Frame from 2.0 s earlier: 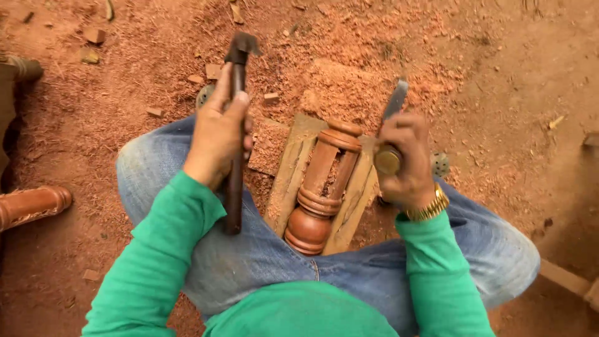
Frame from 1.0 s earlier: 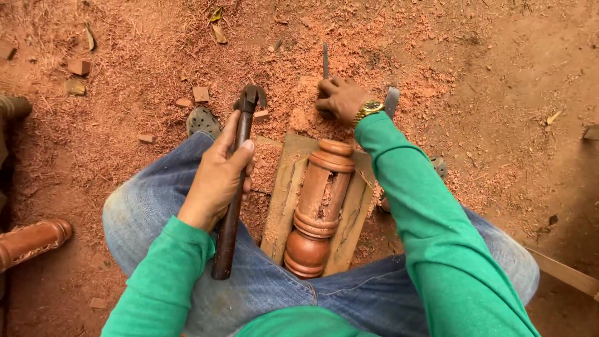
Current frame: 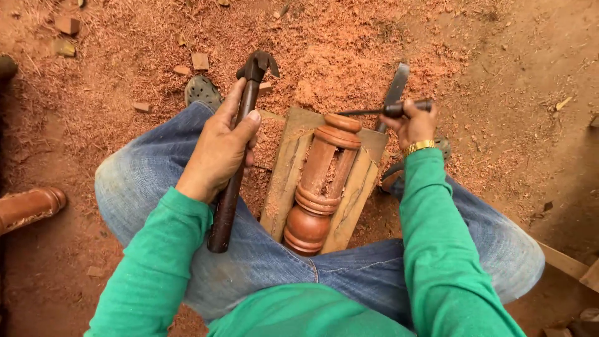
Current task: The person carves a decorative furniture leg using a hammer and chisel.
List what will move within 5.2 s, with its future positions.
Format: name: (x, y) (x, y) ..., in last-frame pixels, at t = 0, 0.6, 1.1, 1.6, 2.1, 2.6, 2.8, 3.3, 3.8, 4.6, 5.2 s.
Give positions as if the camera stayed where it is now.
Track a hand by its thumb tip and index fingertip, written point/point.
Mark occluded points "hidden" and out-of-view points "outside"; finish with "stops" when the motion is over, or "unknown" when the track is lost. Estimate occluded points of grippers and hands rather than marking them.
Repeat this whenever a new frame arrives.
claw hammer with dark wooden handle: (241, 140) (246, 145) (245, 145) (246, 139) (244, 147) (190, 219) (164, 269) (167, 265) (170, 262) (168, 262) (225, 314)
narrow chisel with dark handle: (391, 110) (400, 73) (357, 94) (358, 100) stops
wide chisel with red collar: (391, 99) (391, 99) (391, 99) (391, 99) (427, 126) outside hidden (384, 273) (377, 279) (381, 282) outside
left hand: (256, 119)/(244, 82) (260, 119)/(250, 85) (262, 121)/(253, 87) (264, 118)/(253, 83) (263, 121)/(250, 88) (207, 206)/(185, 151) (183, 284)/(169, 253) (188, 281)/(179, 265) (190, 282)/(182, 264) (191, 283)/(182, 265) outside/(201, 303)
right hand: (412, 100)/(421, 100) (420, 77)/(428, 81) (377, 86)/(386, 93) (378, 127)/(386, 127) (423, 115)/(414, 104) (493, 106)/(553, 67) (514, 186)/(552, 152) (316, 197)/(323, 188) (317, 194)/(324, 186) (319, 194)/(327, 188) (312, 207)/(313, 192)

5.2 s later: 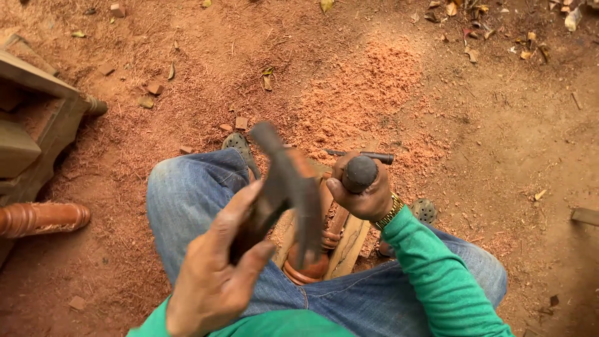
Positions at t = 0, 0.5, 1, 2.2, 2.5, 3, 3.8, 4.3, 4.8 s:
claw hammer with dark wooden handle: (267, 211) (360, 202) (377, 192) (353, 213) (305, 212) (303, 225) (349, 211) (335, 227) (309, 204)
wide chisel with red collar: (358, 180) (354, 170) (363, 171) (360, 183) (365, 181) (373, 178) (358, 177) (368, 175) (379, 174)
left hand: (268, 247)/(258, 190) (332, 243)/(355, 191) (346, 239)/(370, 192) (348, 240)/(366, 200) (302, 239)/(308, 184) (290, 262)/(301, 211) (335, 254)/(346, 211) (330, 252)/(349, 210) (300, 231)/(307, 186)
right hand: (327, 186)/(330, 171) (337, 181)/(347, 150) (336, 180)/(344, 181) (342, 177)/(338, 168) (325, 180)/(329, 162) (348, 195)/(347, 151) (385, 197)/(380, 154) (339, 201)/(341, 203) (347, 185)/(357, 184)

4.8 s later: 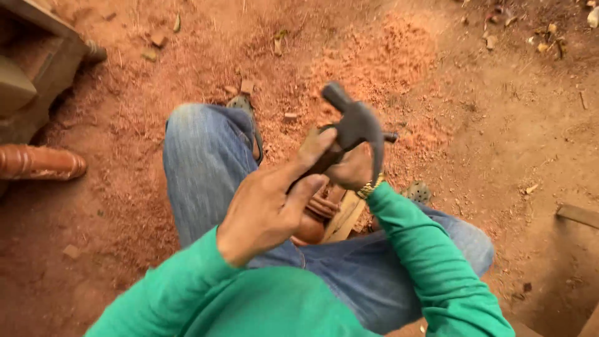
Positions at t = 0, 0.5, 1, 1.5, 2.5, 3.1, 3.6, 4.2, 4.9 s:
claw hammer with dark wooden handle: (328, 157) (315, 173) (313, 169) (395, 196) (334, 183) (290, 149) (284, 146) (288, 146) (297, 142)
wide chisel with red collar: (386, 148) (396, 148) (367, 172) (366, 173) hidden (366, 161) (370, 148) (377, 174) (368, 154)
left hand: (315, 182)/(329, 140) (301, 207)/(310, 158) (293, 207)/(305, 153) (346, 226)/(371, 182) (317, 204)/(340, 166) (280, 184)/(283, 134) (275, 183)/(278, 134) (278, 180)/(279, 134) (284, 176)/(289, 130)
right hand: (355, 155)/(364, 155) (371, 140)/(377, 140) (334, 181)/(341, 147) (335, 180)/(341, 158) (334, 177)/(355, 123) (339, 163)/(346, 154) (343, 152)/(352, 150) (337, 169)/(349, 174) (337, 160)/(350, 161)

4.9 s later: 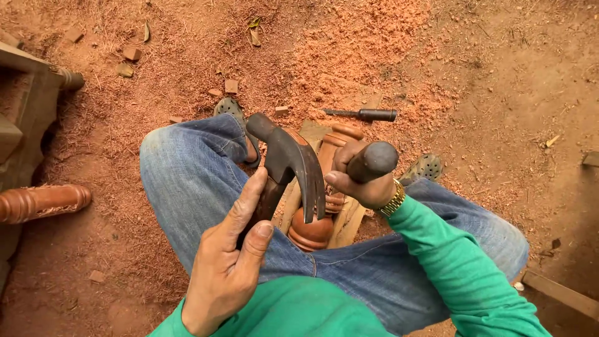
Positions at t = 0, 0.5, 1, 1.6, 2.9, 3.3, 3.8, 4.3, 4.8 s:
claw hammer with dark wooden handle: (275, 187) (276, 188) (293, 199) (337, 203) (297, 214) (188, 196) (179, 201) (186, 193) (186, 194)
wide chisel with red collar: (363, 167) (360, 178) (367, 173) hidden hidden (326, 155) (441, 128) (398, 167) (384, 175)
left hand: (267, 229)/(263, 175) (266, 231)/(262, 177) (280, 245)/(281, 183) (306, 251)/(331, 197) (273, 245)/(291, 204) (195, 214)/(181, 173) (182, 204)/(164, 170) (192, 205)/(176, 171) (192, 207)/(176, 172)
right hand: (330, 179)/(344, 178) (325, 188)/(338, 187) (320, 183)/(315, 138) (336, 188)/(335, 171) (294, 194)/(287, 142) (305, 171)/(317, 157) (433, 141)/(444, 101) (377, 168)/(389, 163) (367, 176)/(377, 171)

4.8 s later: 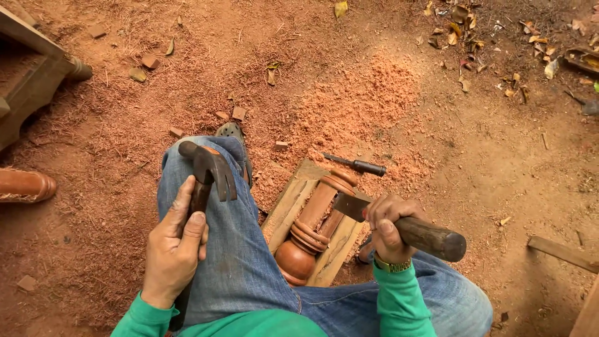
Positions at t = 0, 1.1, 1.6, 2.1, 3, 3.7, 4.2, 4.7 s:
claw hammer with dark wooden handle: (198, 204) (199, 205) (200, 206) (197, 207) (201, 211) (412, 295) (344, 240) (392, 233)
wide chisel with red collar: (398, 225) (397, 223) (387, 232) (379, 235) (378, 233) (371, 208) (372, 200) (373, 192)
left hand: (202, 218)/(194, 180) (203, 220)/(194, 181) (205, 219)/(197, 181) (203, 221)/(194, 183) (209, 226)/(202, 185) (364, 299)/(417, 264) (352, 258)/(364, 232) (361, 260)/(396, 219)
right hand: (383, 223)/(391, 220) (382, 222)/(388, 218) (372, 231)/(379, 227) (364, 235)/(372, 231) (366, 234)/(375, 225) (363, 212)/(366, 213) (356, 177)/(360, 178) (365, 182)/(369, 183)

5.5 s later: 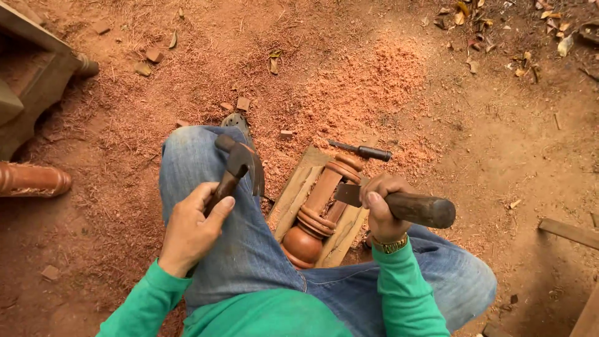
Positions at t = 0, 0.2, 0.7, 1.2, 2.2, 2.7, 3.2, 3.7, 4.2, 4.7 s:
claw hammer with dark wooden handle: (223, 192) (228, 193) (231, 197) (254, 199) (336, 207) (226, 204) (257, 211) (384, 267) (335, 230) (233, 213)
wide chisel with red collar: (393, 203) (387, 199) (391, 184) (383, 192) (363, 180) (371, 202) (373, 212) (361, 209) (346, 209) (381, 223)
left hand: (231, 198)/(231, 193) (237, 200)/(235, 192) (239, 205)/(235, 197) (259, 217)/(265, 179) (350, 231)/(380, 197) (229, 220)/(231, 180) (254, 229)/(263, 187) (346, 272)/(386, 243) (333, 245)/(363, 217) (234, 226)/(240, 187)
right hand: (371, 193)/(383, 198) (368, 190)/(378, 196) (377, 173)/(386, 177) (363, 182)/(376, 181) (338, 150)/(343, 128) (351, 196)/(359, 197) (352, 205)/(362, 206) (333, 205)/(344, 204) (338, 210)/(338, 210) (359, 213)/(367, 215)

